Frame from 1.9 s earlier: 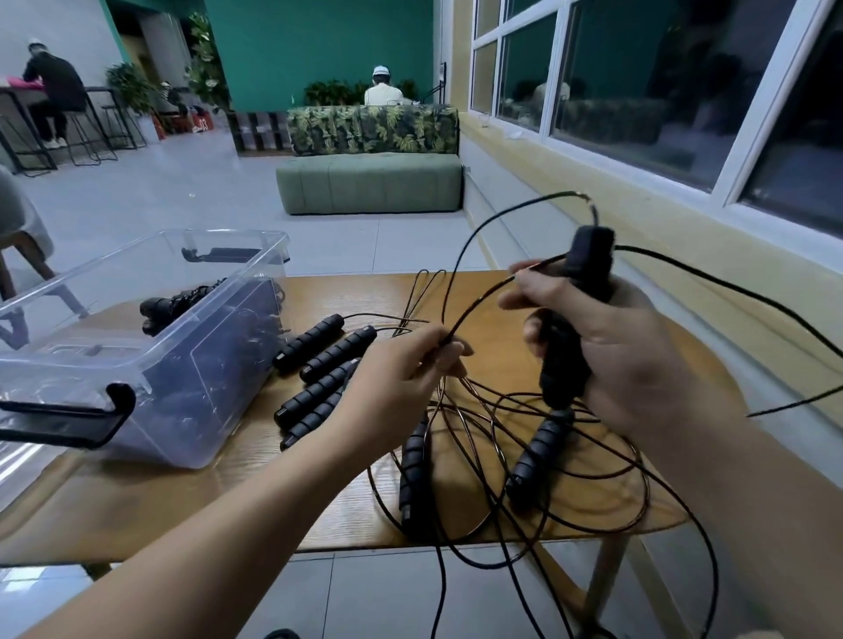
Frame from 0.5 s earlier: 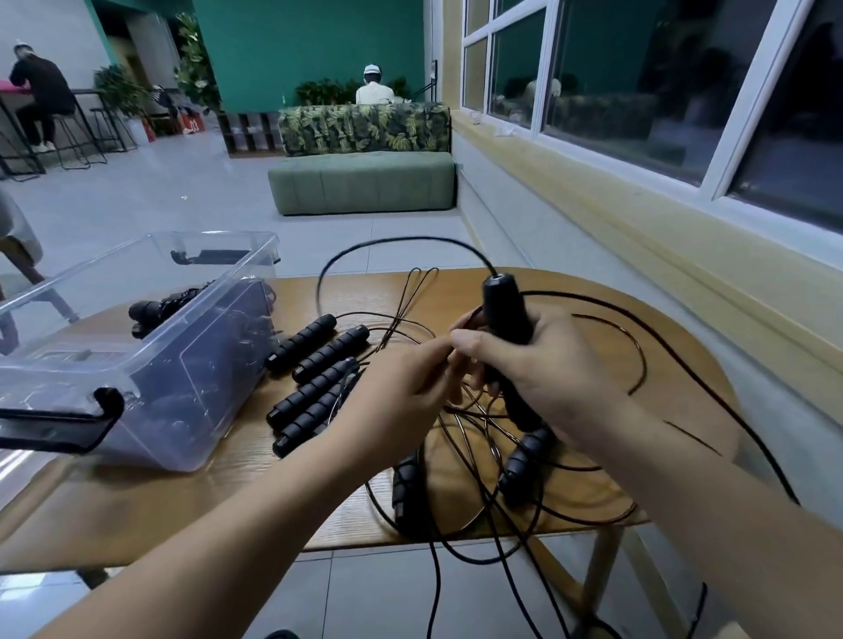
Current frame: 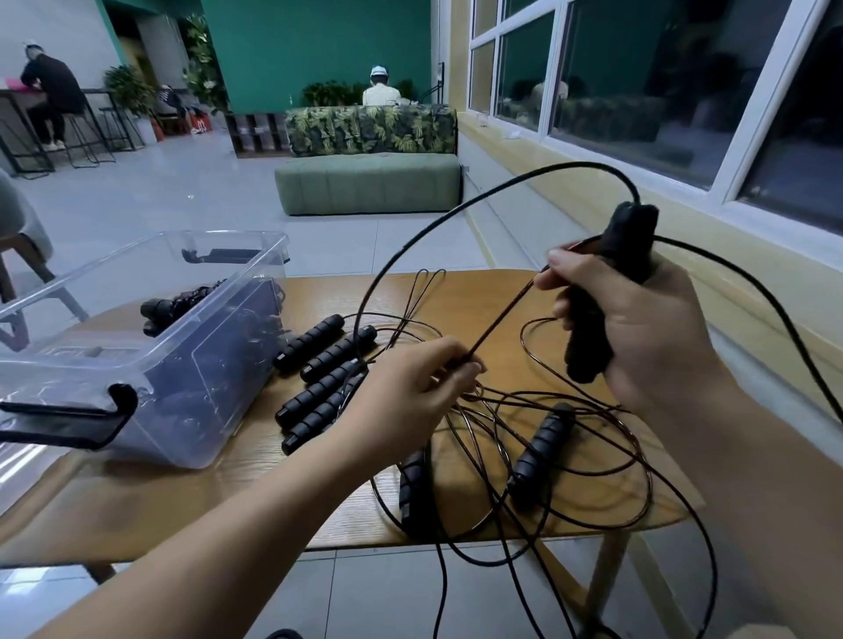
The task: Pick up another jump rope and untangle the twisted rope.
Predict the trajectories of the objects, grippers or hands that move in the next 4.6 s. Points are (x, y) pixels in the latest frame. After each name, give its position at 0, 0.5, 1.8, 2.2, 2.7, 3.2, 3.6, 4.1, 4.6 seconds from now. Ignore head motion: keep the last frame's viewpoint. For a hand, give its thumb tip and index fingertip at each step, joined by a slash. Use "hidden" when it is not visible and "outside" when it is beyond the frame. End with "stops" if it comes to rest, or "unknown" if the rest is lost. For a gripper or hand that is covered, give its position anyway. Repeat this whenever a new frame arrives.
black jump rope with foam handles: (610, 292) (525, 344) (561, 314) (568, 317) (517, 339) (576, 305) (516, 328) (601, 295) (584, 304)
left hand: (471, 367)/(478, 371) (470, 364)/(471, 369) (471, 370)/(478, 372) (455, 346)/(468, 350) (468, 372)/(471, 378) (464, 357)/(458, 356) (473, 355)/(468, 353) (442, 378)/(441, 358) (509, 394)/(492, 364)
right hand: (562, 261)/(557, 263) (472, 338)/(478, 343) (507, 300)/(505, 296) (523, 288)/(515, 282) (468, 328)/(471, 333) (529, 276)/(525, 276) (472, 330)/(479, 336) (558, 261)/(560, 269) (539, 266)/(537, 274)

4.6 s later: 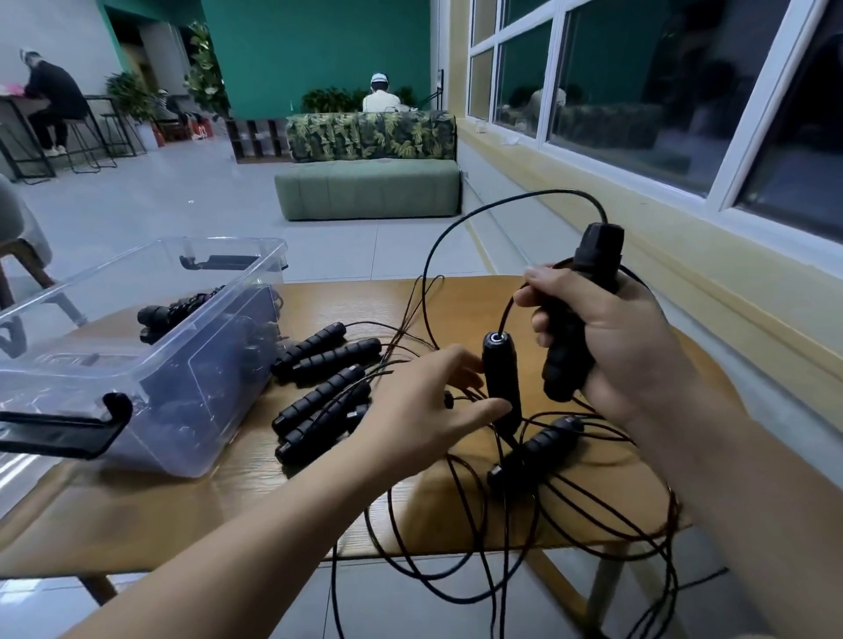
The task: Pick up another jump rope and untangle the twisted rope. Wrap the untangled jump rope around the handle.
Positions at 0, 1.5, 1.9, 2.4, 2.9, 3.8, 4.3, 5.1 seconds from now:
black jump rope with foam handles: (581, 314) (466, 330) (475, 330) (474, 322) (467, 350) (484, 289) (571, 256) (508, 450)
left hand: (506, 403)/(489, 373) (447, 335)/(452, 347) (456, 345)/(461, 357) (457, 337)/(452, 356) (343, 264)/(425, 326) (485, 378)/(509, 416) (506, 396)/(499, 422) (472, 379)/(459, 402)
right hand: (536, 275)/(534, 283) (472, 328)/(471, 283) (475, 319)/(480, 275) (458, 355)/(475, 271) (491, 408)/(444, 359) (488, 346)/(480, 300) (564, 297)/(566, 249) (593, 529)/(524, 464)

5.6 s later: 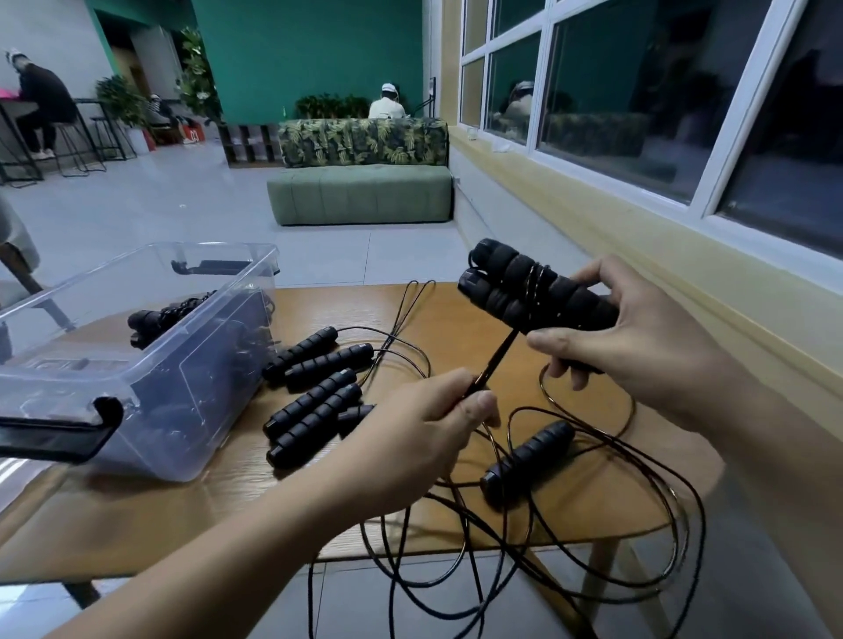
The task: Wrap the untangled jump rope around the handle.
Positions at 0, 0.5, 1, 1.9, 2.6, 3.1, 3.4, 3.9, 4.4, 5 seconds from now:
black jump rope with foam handles: (533, 292) (479, 445) (478, 316) (495, 446) (529, 255) (507, 363) (488, 436) (478, 285) (473, 338) (440, 384)
left hand: (486, 395)/(490, 424) (454, 362)/(439, 384) (459, 359)/(479, 405) (461, 356)/(433, 389) (491, 387)/(494, 423) (454, 355)/(455, 387) (447, 347)/(428, 359) (505, 403)/(507, 434) (488, 379)/(475, 403) (433, 348)/(429, 372)
right hand: (537, 341)/(562, 299) (537, 478)/(499, 424) (508, 361)/(497, 317) (552, 456)/(502, 411) (549, 292)/(556, 254) (540, 384)/(524, 344) (553, 441)/(501, 395) (524, 325)/(508, 282) (508, 366)/(497, 334) (521, 410)/(484, 367)

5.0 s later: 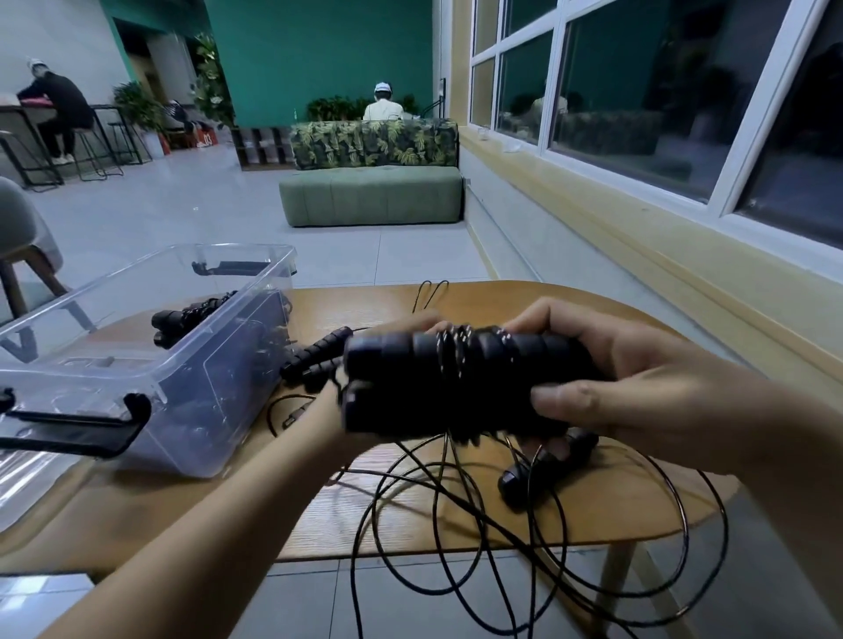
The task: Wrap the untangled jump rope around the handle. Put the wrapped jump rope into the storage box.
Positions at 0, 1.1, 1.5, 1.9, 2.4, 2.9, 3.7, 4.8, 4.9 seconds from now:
black jump rope with foam handles: (464, 382) (454, 401) (438, 409) (460, 318) (411, 294) (192, 165) (145, 360) (137, 366) (137, 366)
left hand: (454, 347)/(450, 370) (443, 353)/(426, 351) (429, 353)/(424, 362) (466, 364)/(454, 376) (431, 288)/(433, 303) (232, 186)/(216, 191) (114, 377)/(158, 357) (166, 287)/(177, 278) (197, 272)/(206, 266)
right hand: (548, 408)/(509, 365) (510, 409)/(503, 376) (510, 417)/(499, 375) (512, 340)/(514, 308) (451, 340)/(462, 297) (275, 270)/(254, 212) (202, 320)/(201, 316) (246, 301)/(229, 272) (284, 296)/(268, 272)

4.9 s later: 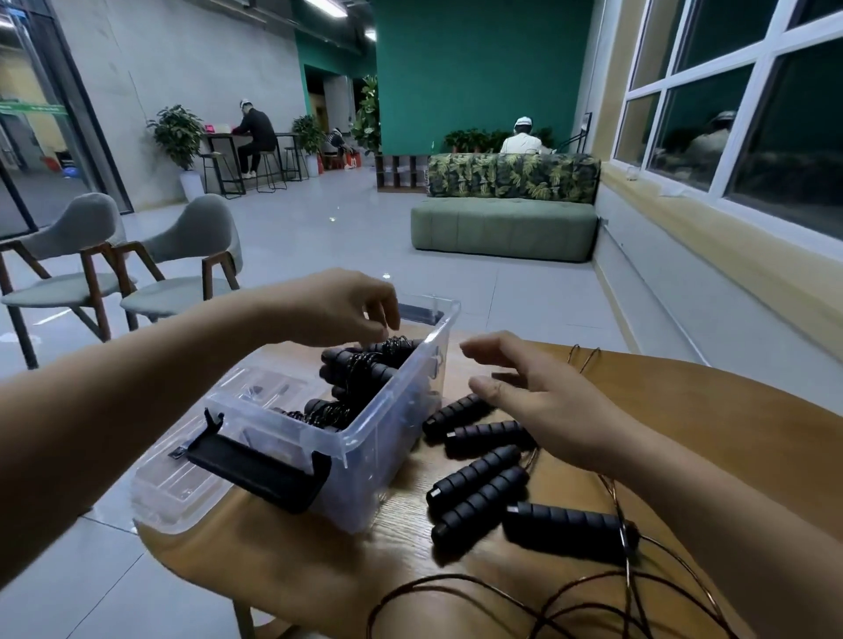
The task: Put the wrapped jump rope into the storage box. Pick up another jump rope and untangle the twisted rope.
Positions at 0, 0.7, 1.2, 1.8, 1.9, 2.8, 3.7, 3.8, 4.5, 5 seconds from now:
left hand: (388, 332)/(397, 327) (641, 522)/(637, 517) outside/(784, 632) (781, 604)/(732, 491) (784, 575)/(735, 504) (667, 458)/(661, 464) (688, 501)/(699, 543) (693, 507)/(700, 551) (734, 547)/(741, 588) (722, 528)/(732, 567)
right hand: (476, 379)/(461, 349) (787, 625)/(735, 595) outside/(780, 634) outside outside outside/(780, 507) (769, 529)/(782, 527) (739, 535)/(730, 525) outside (752, 530)/(739, 526)

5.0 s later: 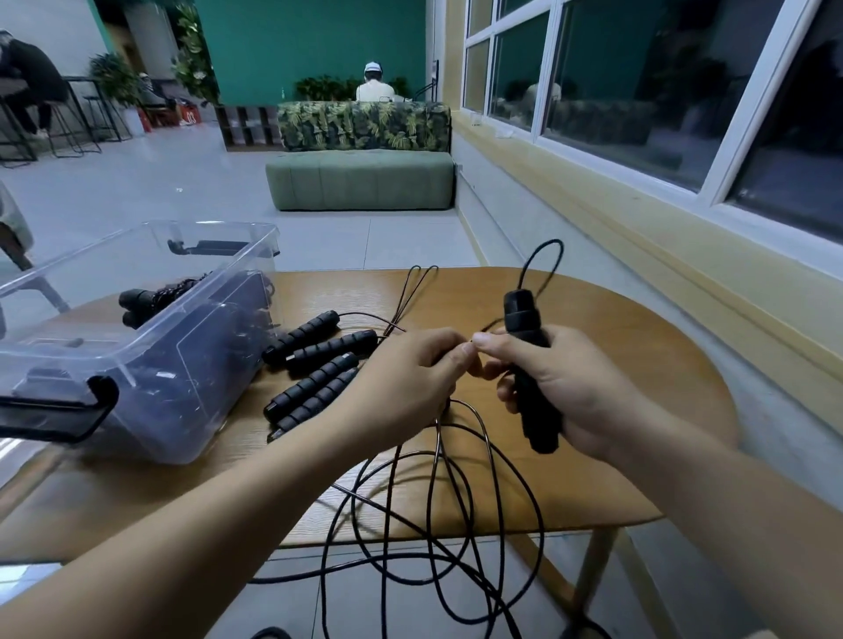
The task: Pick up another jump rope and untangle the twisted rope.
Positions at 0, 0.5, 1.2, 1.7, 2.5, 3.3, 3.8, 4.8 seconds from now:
black jump rope with foam handles: (532, 372) (612, 312) (529, 362) (591, 321) (611, 308) (566, 329) (546, 360) (550, 358)
left hand: (467, 347)/(475, 374) (483, 367)/(490, 390) (474, 361)/(478, 376) (472, 351)/(477, 367) (492, 370)/(496, 396) (503, 368)/(500, 395) (481, 337)/(487, 367) (486, 353)/(491, 374)
right hand: (480, 340)/(482, 346) (570, 271)/(578, 276) (477, 341)/(487, 342) (550, 282)/(555, 287) (567, 270)/(577, 273) (514, 303)/(528, 305) (494, 332)/(490, 339) (500, 327)/(494, 340)

